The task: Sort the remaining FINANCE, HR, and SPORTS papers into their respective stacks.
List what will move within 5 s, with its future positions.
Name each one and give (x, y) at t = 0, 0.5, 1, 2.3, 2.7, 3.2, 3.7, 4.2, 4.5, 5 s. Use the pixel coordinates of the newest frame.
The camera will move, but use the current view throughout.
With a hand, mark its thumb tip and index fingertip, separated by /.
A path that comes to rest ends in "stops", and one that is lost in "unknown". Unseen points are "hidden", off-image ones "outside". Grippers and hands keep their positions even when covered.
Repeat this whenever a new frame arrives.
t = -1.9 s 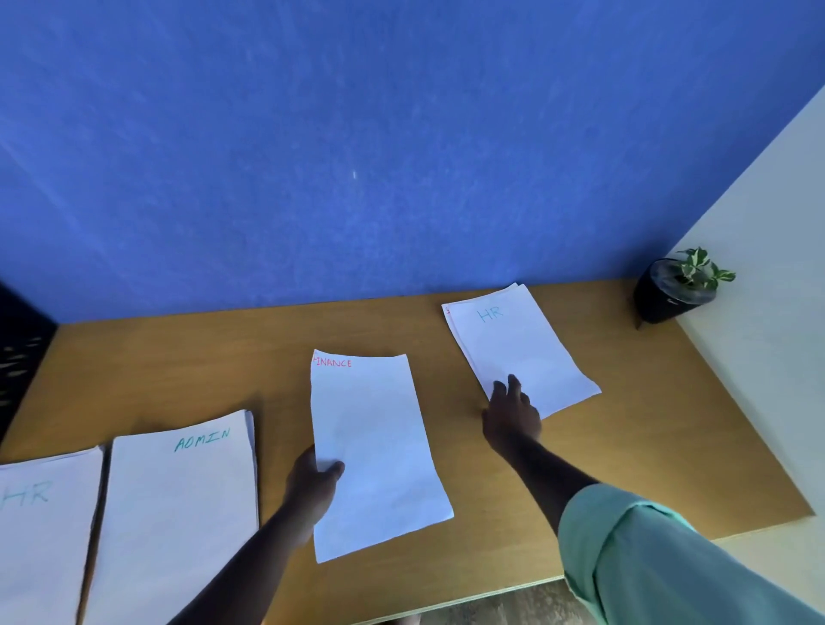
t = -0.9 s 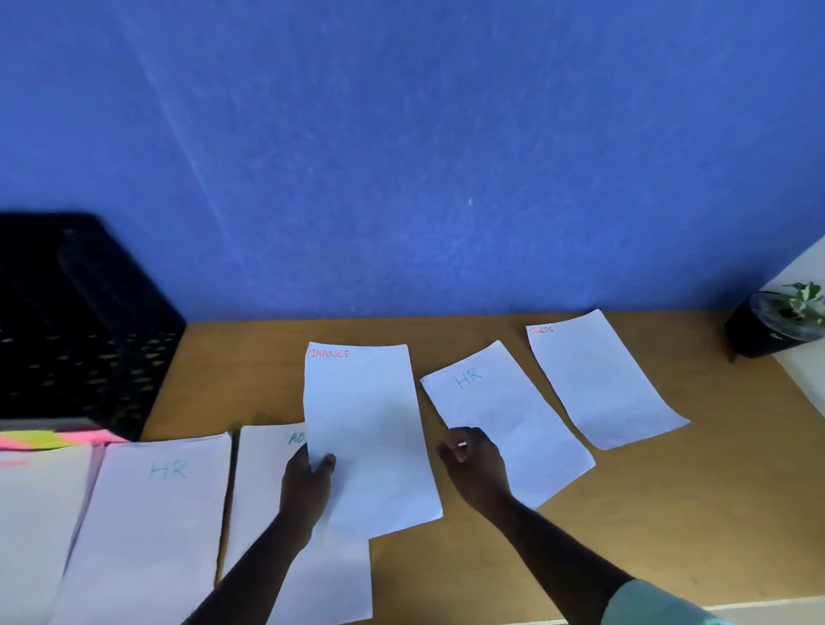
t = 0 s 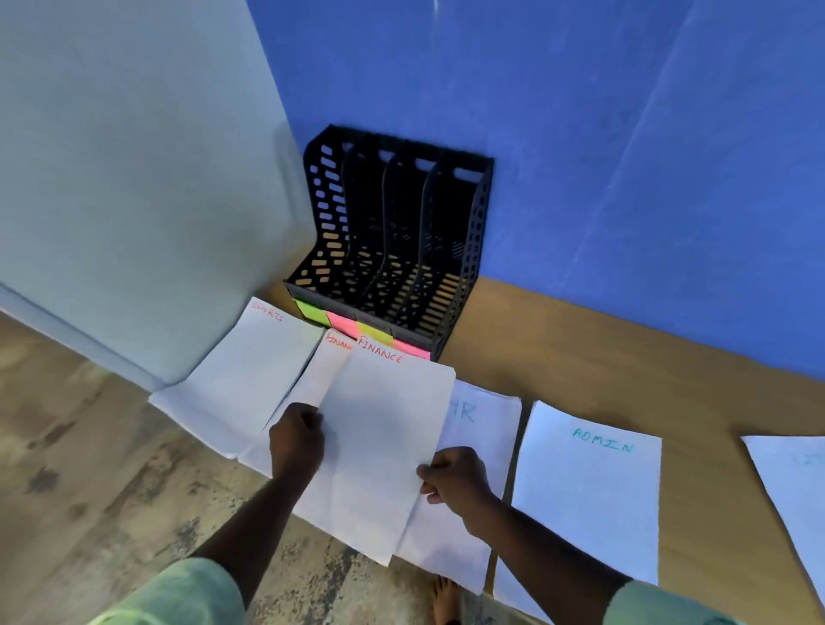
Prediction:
white paper sheet marked FINANCE: (379, 445) (340, 420) (337, 408) stops
white paper sheet marked HR: (799, 496) (799, 496) (799, 496) outside outside outside (565, 487) (433, 468) (437, 470) (442, 433)
left hand: (314, 418)/(316, 419) (285, 395)/(284, 402) (302, 389)/(311, 394) (796, 581)/(783, 566) (801, 564)/(789, 551) (751, 525)/(739, 504) (494, 463)/(490, 479) (369, 446)/(376, 435) (368, 455)/(380, 449) (407, 450)/(413, 456)
right hand: (421, 473)/(423, 480) (378, 439)/(382, 454) (380, 427)/(395, 447) outside outside outside (608, 544)/(627, 566) (477, 499)/(487, 513) (478, 501)/(493, 509) (519, 495)/(530, 502)

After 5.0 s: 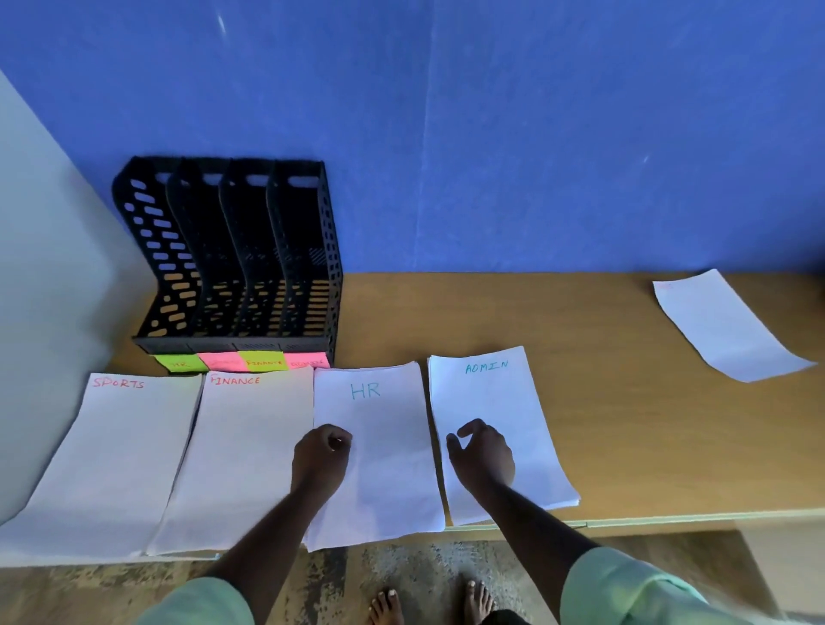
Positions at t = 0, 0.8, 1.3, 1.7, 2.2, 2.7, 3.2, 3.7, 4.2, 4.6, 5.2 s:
white paper sheet marked SPORTS: (726, 326) (726, 326) (723, 328) (656, 334) (567, 365) (433, 397) (334, 419) (185, 462) (139, 461) (133, 463) (113, 462)
left hand: (344, 443)/(352, 444) (572, 354)/(576, 355) (637, 346)/(636, 349) (647, 330)/(643, 340) (560, 358)/(559, 348) (383, 393)/(382, 411) (265, 425)/(277, 430) (84, 461)/(102, 461) (85, 473)/(66, 447) (106, 470)/(101, 444) (208, 435)/(207, 424)
right hand: (450, 432)/(459, 434) (667, 366)/(659, 363) (759, 377)/(735, 365) (682, 377)/(670, 372) (629, 354)/(625, 353) (488, 400)/(487, 399) (391, 424)/(392, 424) (232, 456)/(232, 455) (176, 459)/(176, 469) (177, 451)/(180, 448) (305, 426)/(301, 429)

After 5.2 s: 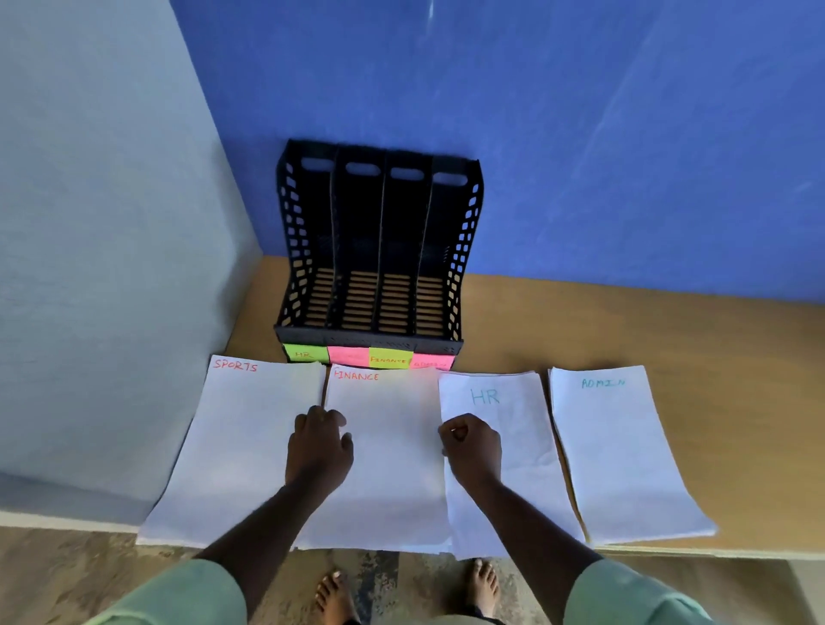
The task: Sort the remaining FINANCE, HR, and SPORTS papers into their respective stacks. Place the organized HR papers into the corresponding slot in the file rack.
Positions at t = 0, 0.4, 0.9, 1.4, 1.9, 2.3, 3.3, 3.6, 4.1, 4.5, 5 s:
stack of HR papers: (509, 457) (509, 457) (513, 460) (545, 445) (576, 372) (565, 389) (554, 406) (549, 365) (536, 398) (538, 381) (564, 364)
left hand: (349, 433)/(344, 421) (458, 444)/(455, 432) (466, 449)/(457, 439) (504, 417)/(472, 386) (528, 372)/(529, 361) (516, 401)/(524, 382) (478, 376)/(452, 363) (485, 404)/(486, 387) (451, 398)/(449, 382) (463, 416)/(456, 395) (506, 350)/(503, 339)
right hand: (446, 432)/(442, 435) (534, 435)/(554, 420) (540, 429)/(544, 424) (574, 435)/(571, 424) (603, 390)/(604, 374) (578, 403)/(572, 399) (609, 400)/(615, 397) (602, 436)/(597, 396) (601, 410)/(627, 391) (567, 403)/(563, 395) (595, 371)/(591, 366)

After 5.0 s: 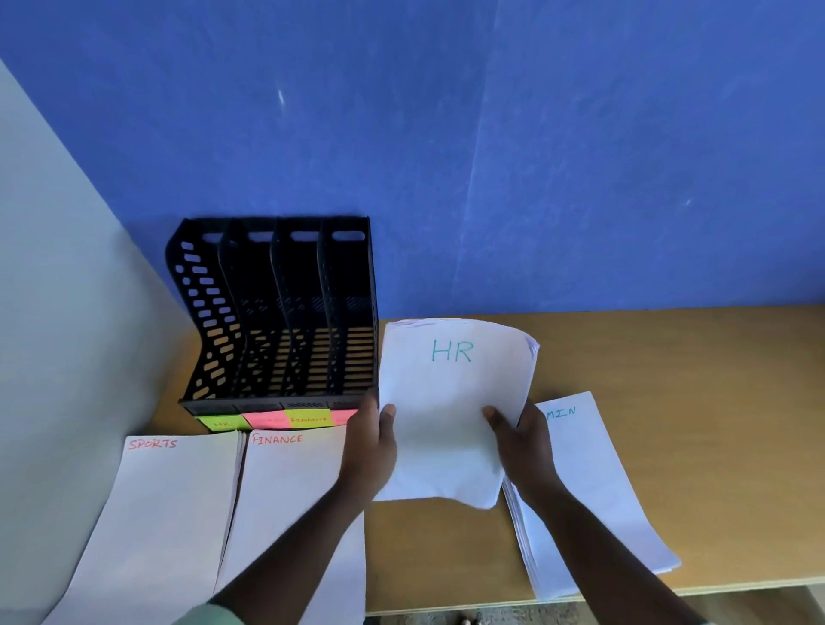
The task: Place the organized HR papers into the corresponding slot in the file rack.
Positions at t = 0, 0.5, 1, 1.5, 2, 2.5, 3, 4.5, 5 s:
stack of HR papers: (449, 410) (453, 414) (439, 430) (369, 468) (266, 494) (156, 437) (12, 351) (165, 295) (155, 316)
left hand: (390, 403)/(390, 390) (400, 445)/(409, 429) (378, 431)/(381, 415) (312, 466)/(329, 446) (231, 473)/(249, 456) (151, 428)/(157, 402) (96, 404)/(98, 361) (224, 371)/(211, 344) (213, 366)/(197, 340)
right hand: (488, 411)/(484, 406) (489, 437)/(483, 435) (479, 425)/(478, 416) (419, 447)/(418, 432) (357, 457)/(343, 450) (276, 388)/(270, 384) (128, 246)/(137, 291) (210, 263)/(204, 262) (202, 293)/(198, 290)

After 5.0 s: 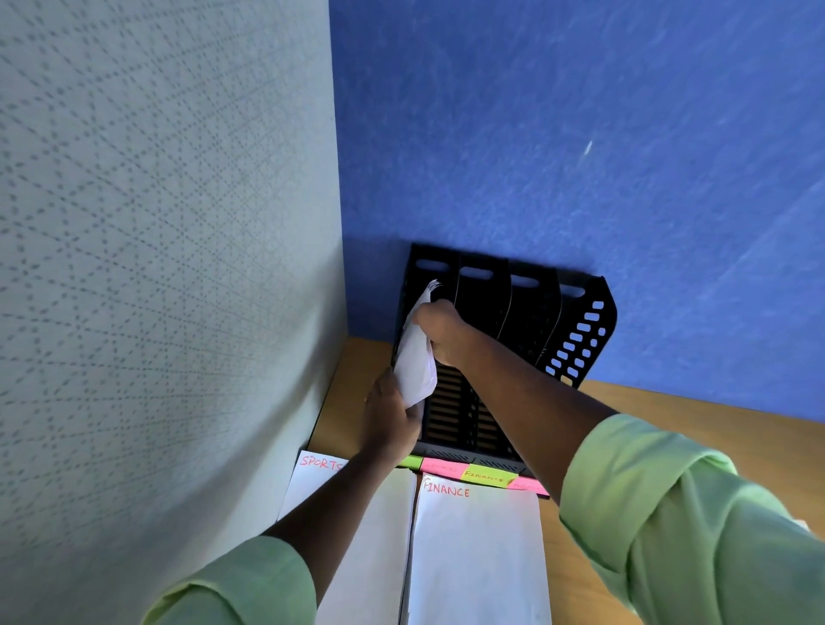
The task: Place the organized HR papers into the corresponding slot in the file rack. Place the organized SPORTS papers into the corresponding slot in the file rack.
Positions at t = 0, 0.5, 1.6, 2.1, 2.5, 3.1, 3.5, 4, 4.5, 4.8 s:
stack of HR papers: (415, 354) (416, 362) (431, 380) stops
stack of SPORTS papers: (355, 535) (355, 535) (355, 535) (328, 577) (329, 578) (399, 569) (493, 523) (726, 552) (730, 567) (741, 554)
left hand: (415, 404)/(397, 371) (416, 408)/(396, 372) (371, 572)/(352, 524) (368, 572)/(349, 521) (352, 563)/(348, 520) (354, 507)/(348, 492) (438, 490)/(434, 477) (645, 558)/(647, 527) (635, 547)/(639, 521) (646, 513)/(681, 485)
right hand: (418, 324)/(410, 319) (435, 326)/(436, 343) (396, 503)/(414, 467) (381, 512)/(404, 497) (387, 530)/(388, 509) (463, 538)/(456, 507) (546, 523)/(540, 497) (727, 578)/(747, 545) (743, 580)/(769, 570) (818, 553)/outside

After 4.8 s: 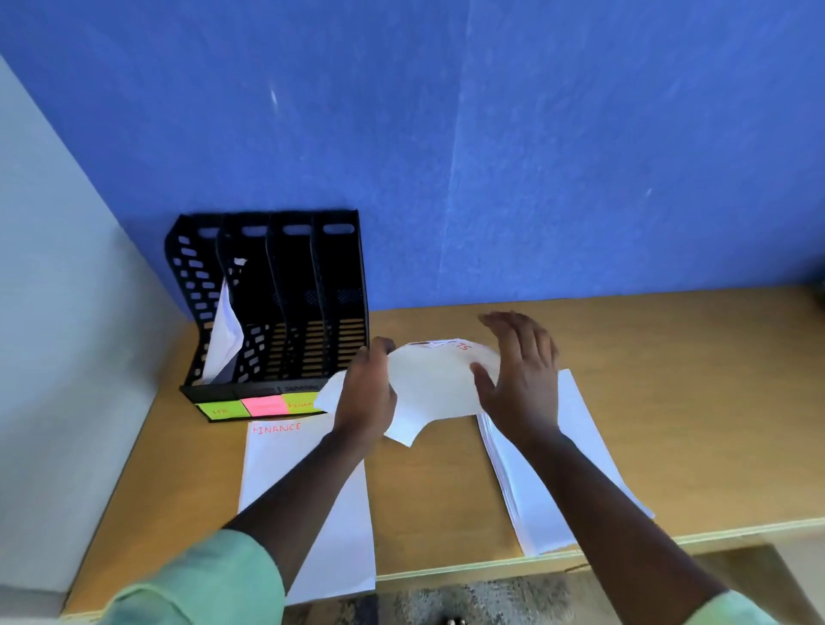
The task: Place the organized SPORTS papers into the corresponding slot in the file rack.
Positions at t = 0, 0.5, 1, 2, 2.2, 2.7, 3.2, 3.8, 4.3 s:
stack of SPORTS papers: (425, 384) (427, 387) (414, 393) (432, 387) (436, 386) (445, 359) (446, 378) (442, 376) (440, 371)
left hand: (373, 379)/(392, 350) (342, 386)/(319, 375) (378, 416)/(368, 409) (363, 419)/(349, 409) (369, 385)/(327, 365) (400, 382)/(398, 365) (401, 408)/(401, 394) (401, 401)/(404, 386) (403, 396)/(404, 381)
right hand: (482, 368)/(492, 316) (490, 391)/(493, 382) (464, 433)/(464, 408) (465, 394)/(468, 388) (470, 388)/(468, 384) (465, 382)/(467, 364) (465, 404)/(474, 388) (489, 366)/(463, 321) (492, 361)/(461, 314)

